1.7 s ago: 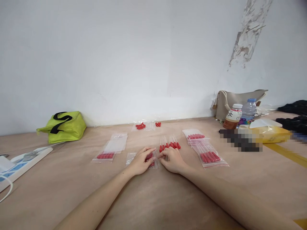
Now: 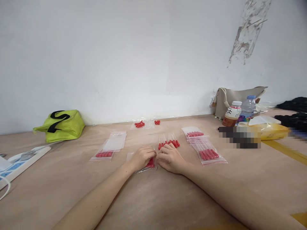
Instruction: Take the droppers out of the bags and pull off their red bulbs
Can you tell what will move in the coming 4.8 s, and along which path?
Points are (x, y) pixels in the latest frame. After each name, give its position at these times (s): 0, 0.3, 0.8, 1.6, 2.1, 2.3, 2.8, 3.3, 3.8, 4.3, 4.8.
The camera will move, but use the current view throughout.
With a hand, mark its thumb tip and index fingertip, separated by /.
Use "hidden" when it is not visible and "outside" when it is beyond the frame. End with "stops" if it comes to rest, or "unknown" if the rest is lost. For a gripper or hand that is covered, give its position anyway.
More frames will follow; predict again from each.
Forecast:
dropper with red bulb: hidden hidden hidden hidden hidden hidden (153, 158) (156, 159) (176, 132) (170, 138) (168, 140)
left hand: (153, 155)/(155, 160) (153, 155)/(155, 161) (154, 156)/(156, 160) (148, 154)/(154, 154) (144, 172)/(146, 153) (145, 172)/(148, 155) (144, 171)/(148, 157) stops
right hand: (159, 159)/(158, 161) (159, 159)/(160, 162) (159, 160)/(159, 162) (160, 164)/(160, 165) (155, 165)/(154, 157) (153, 167)/(153, 161) (156, 163)/(155, 157) (163, 163)/(159, 159) (182, 129)/(183, 129) (170, 140)/(170, 140) (171, 137)/(173, 138)

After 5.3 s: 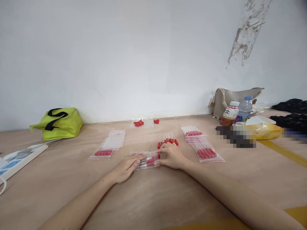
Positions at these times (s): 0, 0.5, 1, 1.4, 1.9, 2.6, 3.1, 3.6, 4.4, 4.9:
bunch of red-bulb droppers: (147, 163) (147, 163) (149, 162) (155, 158) (167, 146) (161, 141) hidden hidden hidden hidden
dropper with red bulb: hidden hidden hidden hidden hidden hidden (145, 142) (135, 135) (156, 141) (157, 141)
left hand: (141, 162)/(148, 157) (142, 168)/(148, 155) (142, 169)/(148, 156) (141, 168)/(146, 155) (140, 171)/(147, 159) (141, 169)/(146, 160) (141, 169)/(146, 159) (137, 138)/(137, 137) (155, 141)/(155, 141) (151, 147)/(151, 145)
right hand: (155, 164)/(156, 155) (155, 161)/(153, 158) (153, 170)/(151, 161) (157, 160)/(158, 155) (168, 142)/(169, 140) (159, 144)/(155, 142) (158, 147)/(157, 145) (160, 144)/(159, 146) (161, 143)/(162, 144) (164, 142)/(164, 141)

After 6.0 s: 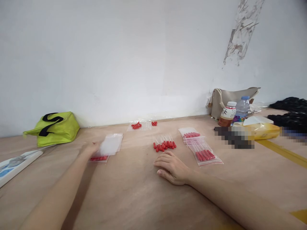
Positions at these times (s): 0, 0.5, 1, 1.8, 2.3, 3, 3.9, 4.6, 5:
clear zip bag: hidden (95, 152) (124, 157) (140, 161) (142, 160) (142, 160) (139, 163) (145, 173) (145, 172)
right hand: (159, 173)/(154, 167) (159, 173)/(155, 168) (160, 172)/(157, 170) (154, 166)/(159, 167) (155, 156)/(160, 167) (153, 166)/(152, 169) (152, 173)/(150, 175) (159, 163)/(155, 166) (154, 167)/(151, 166)

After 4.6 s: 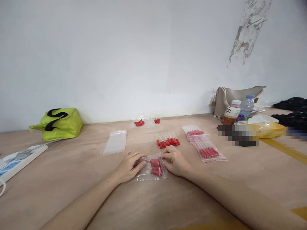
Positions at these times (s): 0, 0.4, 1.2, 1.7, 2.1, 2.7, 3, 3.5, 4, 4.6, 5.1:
bunch of red-bulb droppers: (151, 162) (150, 162) (155, 158) (159, 157) (164, 152) (155, 136) (150, 142) (154, 142) stops
left hand: (145, 163)/(148, 157) (145, 162)/(147, 156) (146, 161)/(149, 156) (146, 161)/(149, 157) (144, 163)/(148, 157) (148, 139)/(147, 142) (154, 138)/(152, 139) (156, 139)/(152, 139) (147, 164)/(152, 159) (146, 167)/(149, 158) (146, 173)/(151, 159)
right hand: (164, 159)/(159, 161) (159, 163)/(156, 162) (160, 160)/(160, 158) (164, 162)/(164, 153) (169, 151)/(168, 148) (158, 137)/(154, 138) (151, 146)/(148, 144) (175, 152)/(173, 154) (168, 163)/(165, 163) (160, 172)/(156, 162) (162, 172)/(159, 164)

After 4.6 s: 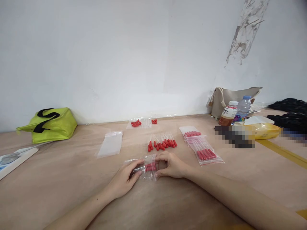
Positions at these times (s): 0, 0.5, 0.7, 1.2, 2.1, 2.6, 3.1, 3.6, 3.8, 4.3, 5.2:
clear zip bag: (141, 169) (143, 169) (143, 171) (145, 171) (145, 174) (140, 180) (123, 166) (107, 153) (105, 154) (104, 157) (104, 157)
clear zip bag: (191, 132) (191, 132) (191, 132) (191, 132) (191, 132) (191, 132) (191, 132) (191, 132) (197, 123) (143, 159) (142, 171)
bunch of red-bulb droppers: (146, 168) (151, 170) (152, 170) (167, 162) (154, 144) (155, 142) stops
left hand: (141, 171)/(145, 161) (141, 177)/(147, 162) (142, 183)/(150, 165) (142, 183)/(152, 170) (151, 166)/(156, 160) (145, 167)/(142, 165) unknown
right hand: (156, 176)/(152, 165) (158, 175)/(155, 168) (159, 176)/(160, 169) (175, 160)/(173, 156) (153, 144)/(151, 143) (160, 137)/(161, 139) (192, 140)/(190, 131) (197, 132)/(194, 132) (207, 121)/(204, 123) (160, 148)/(157, 150) (162, 169)/(159, 169)

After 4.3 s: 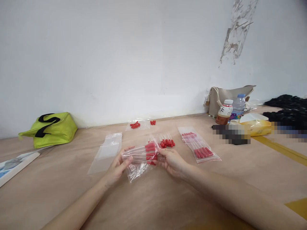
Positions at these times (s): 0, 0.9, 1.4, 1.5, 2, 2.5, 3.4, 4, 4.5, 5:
clear zip bag: (141, 159) (141, 171) (140, 168) (140, 168) (140, 168) (141, 168) (142, 168) stops
left hand: (133, 156)/(134, 149) (152, 163)/(158, 164) (154, 164)/(155, 168) (154, 165)/(154, 168) (155, 165)/(155, 168) (152, 164)/(153, 167) (151, 162)/(149, 166) (149, 162)/(154, 159) (139, 174)/(143, 158) (140, 175)/(144, 159)
right hand: (158, 148)/(155, 150) (160, 168)/(157, 168) (159, 167)/(158, 170) (159, 167)/(159, 170) (159, 166)/(160, 169) (160, 165)/(160, 169) (159, 167)/(159, 169) (156, 169)/(152, 162) (154, 173)/(154, 164) (155, 168)/(151, 164)

